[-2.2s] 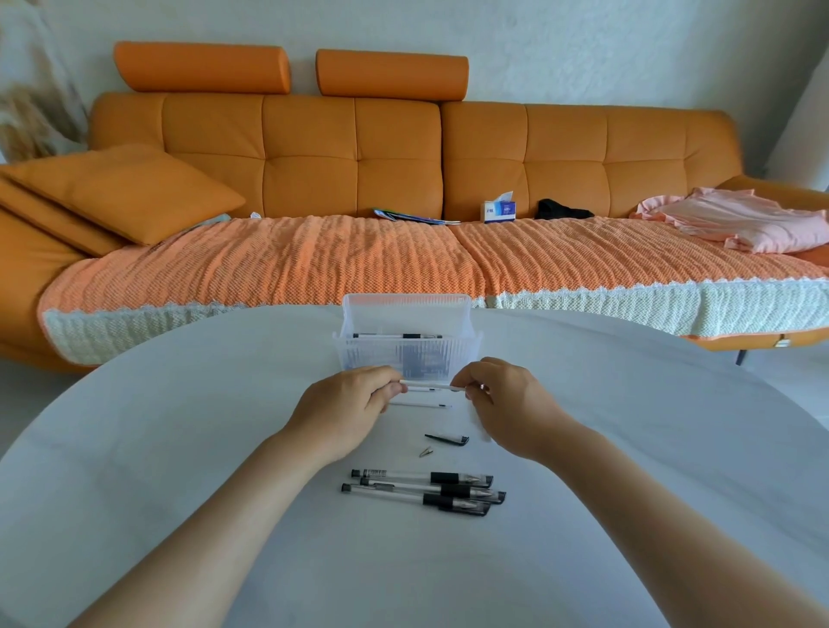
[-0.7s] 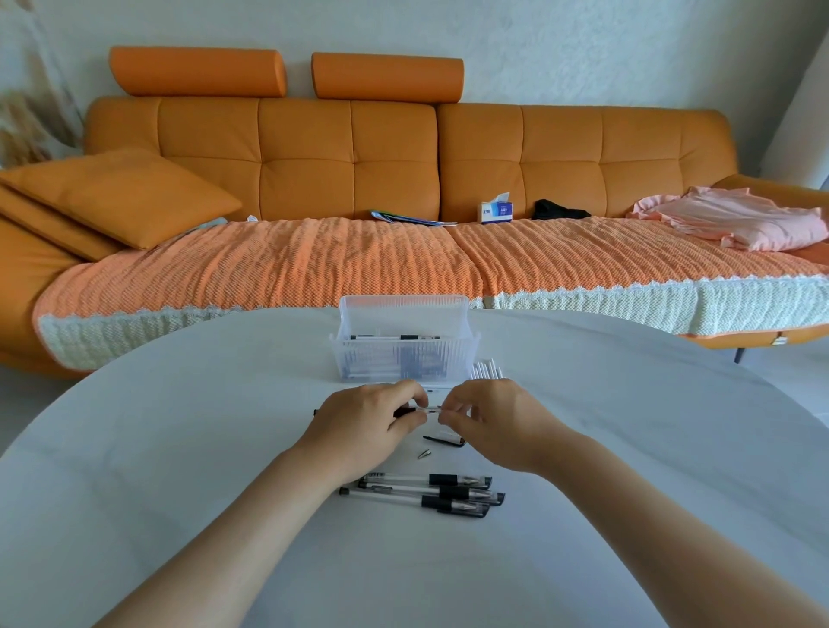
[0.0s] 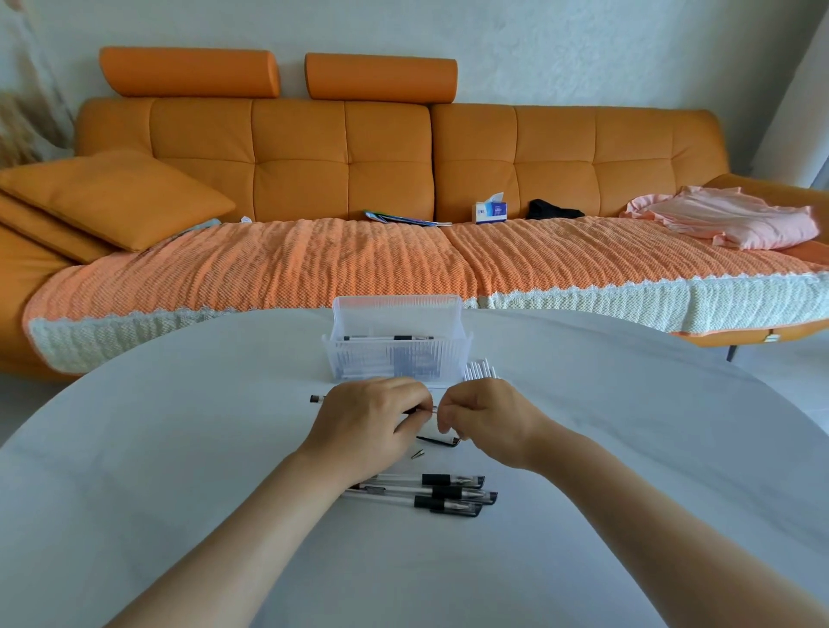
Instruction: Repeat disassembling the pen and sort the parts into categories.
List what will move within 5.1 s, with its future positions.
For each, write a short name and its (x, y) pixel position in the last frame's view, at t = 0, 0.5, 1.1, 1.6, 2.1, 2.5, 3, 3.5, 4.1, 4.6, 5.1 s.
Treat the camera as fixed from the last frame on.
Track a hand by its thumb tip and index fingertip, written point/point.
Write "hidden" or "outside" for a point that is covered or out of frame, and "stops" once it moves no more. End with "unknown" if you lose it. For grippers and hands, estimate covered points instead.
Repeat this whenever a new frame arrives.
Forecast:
clear gel pen with black grip: (402, 409) (387, 416) (370, 414) (378, 411) (382, 410) (386, 413) (389, 413) (393, 418) (393, 417) (395, 411) (373, 404)
pen cap with black clip: (439, 440) (439, 440) (439, 440) (439, 440) (439, 440) (439, 440) (439, 440) (439, 440) (439, 440) (439, 440) (438, 420)
metal pen nose cone: (417, 454) (417, 454) (416, 456) (441, 400) (442, 403) (422, 410) (422, 412) (423, 420) (423, 420) (423, 413) (407, 406)
left hand: (425, 411)/(421, 416) (406, 410)/(406, 413) (394, 413)/(394, 415) (401, 408)/(403, 412) (408, 408)/(409, 409) (415, 413)/(416, 411) (408, 414)/(407, 417) (415, 424)/(413, 416) (415, 424)/(413, 413) (413, 415)/(419, 412) (392, 407)/(396, 407)
right hand: (447, 408)/(442, 433) (454, 418)/(446, 422) (416, 450)/(409, 449) (444, 397)/(444, 403) (442, 404)/(435, 392) (424, 413)/(423, 407) (423, 415)/(417, 411) (425, 413)/(425, 425) (425, 415)/(425, 424) (426, 410)/(426, 417) (431, 421)/(429, 414)

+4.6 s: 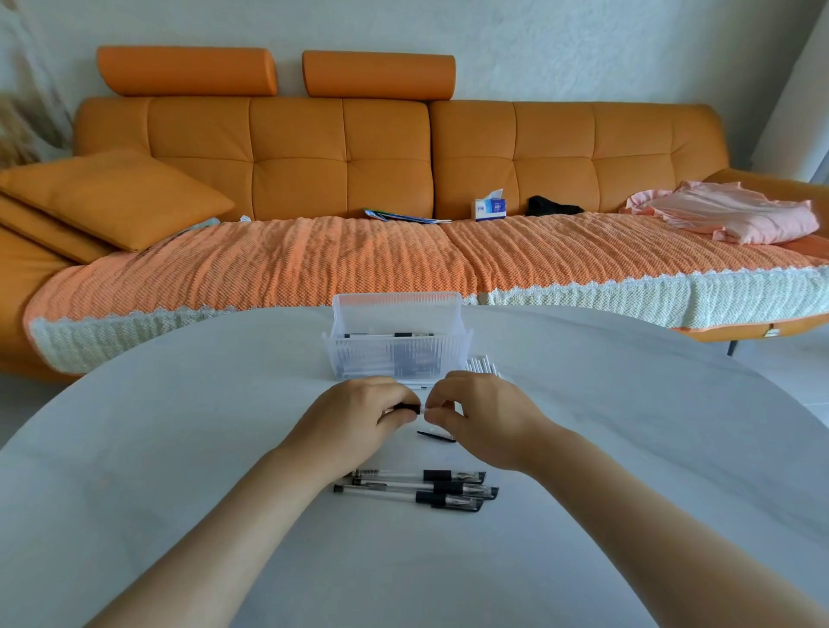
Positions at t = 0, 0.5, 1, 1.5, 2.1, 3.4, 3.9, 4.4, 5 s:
clear gel pen with black grip: (395, 408) (374, 401) (390, 408) (397, 413) (395, 396) (384, 334) hidden hidden hidden
pen cap with black clip: (438, 436) (439, 417) (433, 412) (438, 416) (428, 397) (392, 334) hidden hidden hidden
metal pen nose cone: (424, 409) (408, 402) hidden hidden hidden hidden hidden hidden hidden
left hand: (413, 411)/(420, 409) (393, 404)/(396, 403) (407, 413)/(414, 410) (406, 417)/(420, 414) (396, 395)/(390, 396) (381, 373)/(383, 325) (426, 393)/(433, 379) (457, 404)/(460, 399) (527, 399)/(536, 377)
right hand: (426, 406)/(427, 414) (432, 417)/(430, 410) (422, 412)/(422, 406) (426, 415)/(436, 441) (417, 395)/(400, 382) (413, 330)/(397, 332) (443, 417)/(438, 418) (455, 395)/(457, 376) (541, 400)/(545, 417)

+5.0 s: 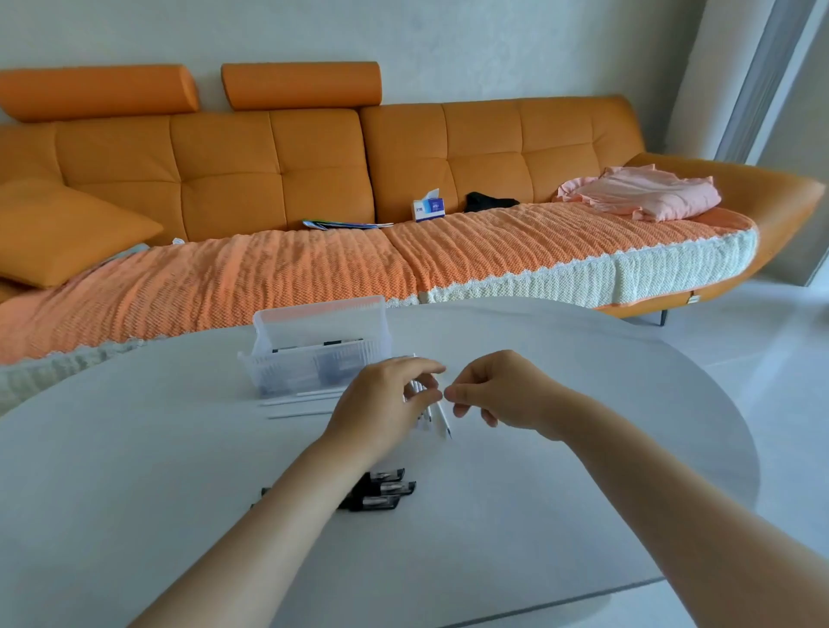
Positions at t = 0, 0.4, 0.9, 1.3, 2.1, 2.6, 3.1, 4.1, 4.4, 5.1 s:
clear gel pen with black grip: (370, 477) (370, 477) (370, 477) (370, 477) (370, 477) (358, 469) (351, 436) (305, 414) (287, 418) (327, 426)
pen cap with black clip: (387, 475) (387, 475) (387, 475) (387, 475) (387, 475) (381, 466) (373, 431) (368, 416) (350, 457) (358, 455)
metal pen nose cone: hidden hidden hidden hidden hidden hidden hidden (326, 411) (310, 414) (344, 425)
left hand: (438, 393)/(446, 370) (451, 418)/(461, 422) (469, 408)/(474, 413) (475, 403)/(480, 409) (359, 437)/(363, 431) (339, 465)/(341, 460) (336, 434)/(344, 422) (295, 416)/(292, 415) (279, 419)/(276, 419) (325, 436)/(319, 425)
right hand: (450, 392)/(455, 407) (470, 435)/(474, 439) (492, 426)/(491, 430) (490, 409)/(494, 421) (379, 441)/(375, 436) (362, 443)/(363, 451) (351, 440)/(351, 430) (364, 412)/(353, 421) (347, 462)/(334, 427) (342, 420)/(342, 427)

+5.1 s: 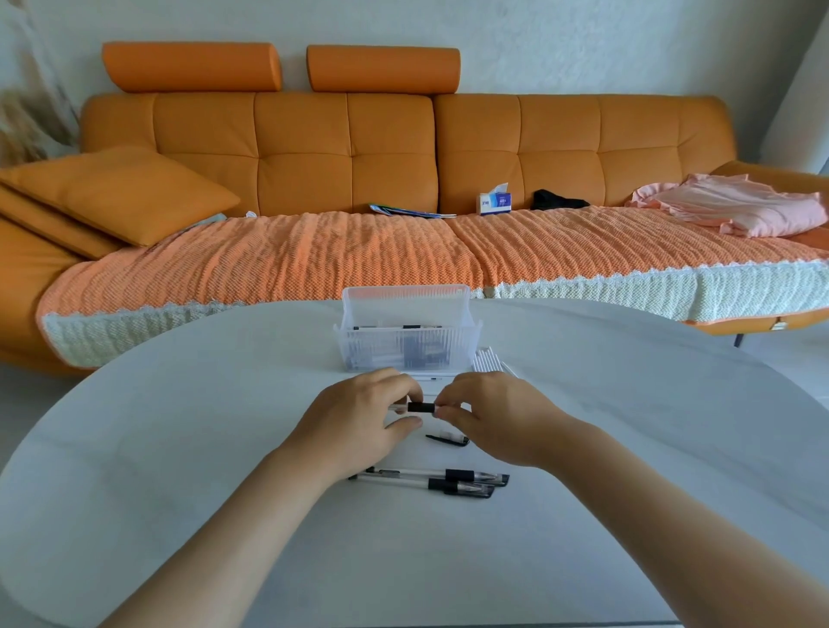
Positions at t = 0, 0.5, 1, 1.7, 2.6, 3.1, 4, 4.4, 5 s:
clear gel pen with black grip: (405, 407) (416, 407) (420, 407) (410, 410) (382, 393) (410, 401) (506, 401) (507, 407) (460, 380)
metal pen nose cone: (438, 408) (447, 409) (448, 409) (441, 413) (462, 396) hidden hidden hidden hidden
white pen refill: hidden hidden hidden hidden (433, 395) (451, 402) (534, 394) (524, 408) (517, 391)
left hand: (421, 416)/(416, 404) (425, 407)/(423, 406) (425, 403)/(422, 405) (427, 410)/(420, 409) (402, 396)/(405, 388) (422, 401)/(425, 396) (519, 402)/(525, 385) (521, 405)/(528, 386) (467, 381)/(472, 374)
right hand: (438, 403)/(433, 410) (434, 417)/(436, 395) (434, 420)/(438, 399) (441, 413)/(446, 409) (461, 392)/(466, 394) (467, 394)/(467, 396) (558, 400)/(553, 402) (533, 401)/(531, 400) (515, 390)/(501, 381)

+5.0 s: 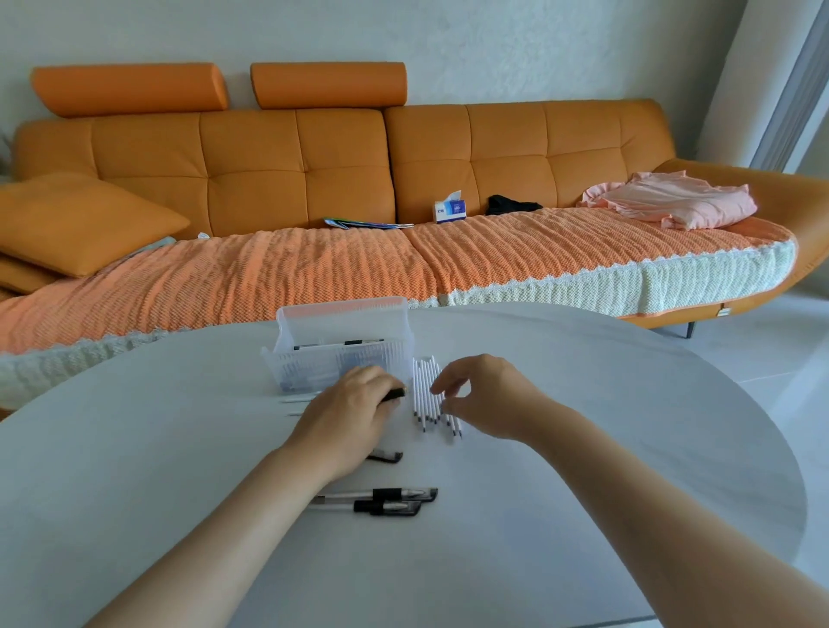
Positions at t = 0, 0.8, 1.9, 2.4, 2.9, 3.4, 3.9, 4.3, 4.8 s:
clear gel pen with black grip: (390, 395) (308, 413) (306, 403) (311, 411) (316, 419) (325, 423) (328, 427) (333, 428) (342, 418)
white pen refill: hidden hidden (357, 393) (357, 395) (371, 410) (365, 418) (357, 424) (363, 425) (371, 416)
left hand: (396, 395)/(403, 388) (317, 410)/(323, 405) (320, 397)/(328, 394) (318, 398)/(333, 405) (335, 412)/(348, 412) (344, 417)/(353, 414) (360, 425)/(357, 419) (360, 424)/(360, 425) (366, 417)/(367, 421)
right hand: (446, 400)/(433, 392) (368, 398)/(364, 408) (409, 384)/(385, 391) (406, 385)/(381, 392) (385, 413)/(365, 391) (378, 423)/(372, 417) (367, 424)/(365, 423) (368, 427)/(368, 431) (388, 412)/(383, 435)

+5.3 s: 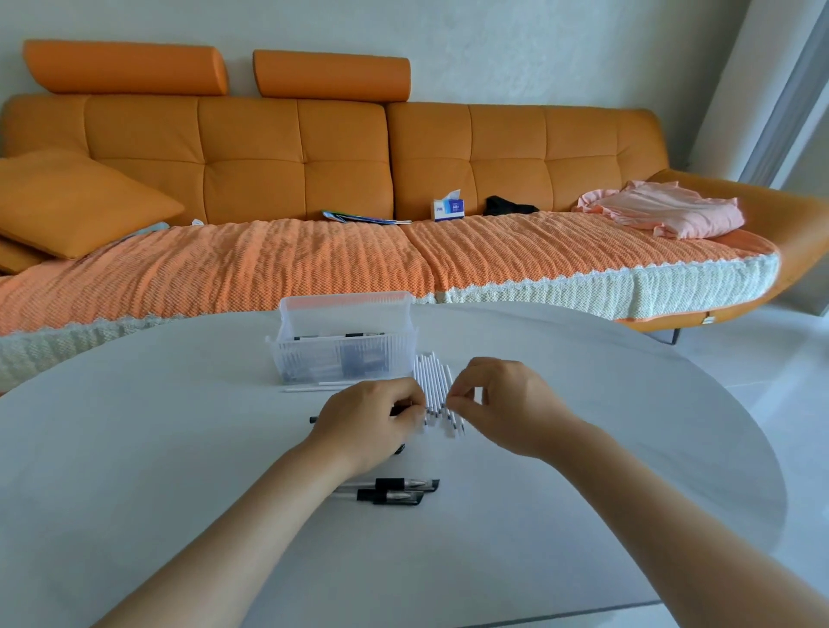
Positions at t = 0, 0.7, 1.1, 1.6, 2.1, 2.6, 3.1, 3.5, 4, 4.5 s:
clear gel pen with black grip: (392, 410) (403, 409) (399, 409) (388, 405) (378, 402) (358, 409) (344, 408) (339, 407) (332, 398) (314, 404)
pen cap with black clip: (399, 449) (399, 449) (399, 449) (399, 449) (399, 449) (399, 449) (399, 449) (399, 449) (399, 449) (403, 415)
metal pen nose cone: hidden hidden (466, 410) (428, 402) (412, 401) (389, 409) (375, 407) (371, 407) (366, 399) (352, 403)
left hand: (418, 405)/(420, 411) (431, 408)/(427, 410) (429, 408)/(425, 411) (415, 403)/(413, 407) (405, 406)/(399, 402) (384, 414)/(383, 409) (365, 410)/(365, 409) (362, 411)/(363, 405) (352, 403)/(353, 399) (333, 403)/(337, 402)
right hand: (451, 398)/(450, 406) (477, 394)/(468, 393) (470, 403)/(464, 403) (431, 403)/(430, 400) (415, 406)/(414, 400) (390, 408)/(393, 408) (378, 402)/(379, 418) (375, 399)/(373, 409) (370, 402)/(373, 397) (387, 417)/(389, 411)

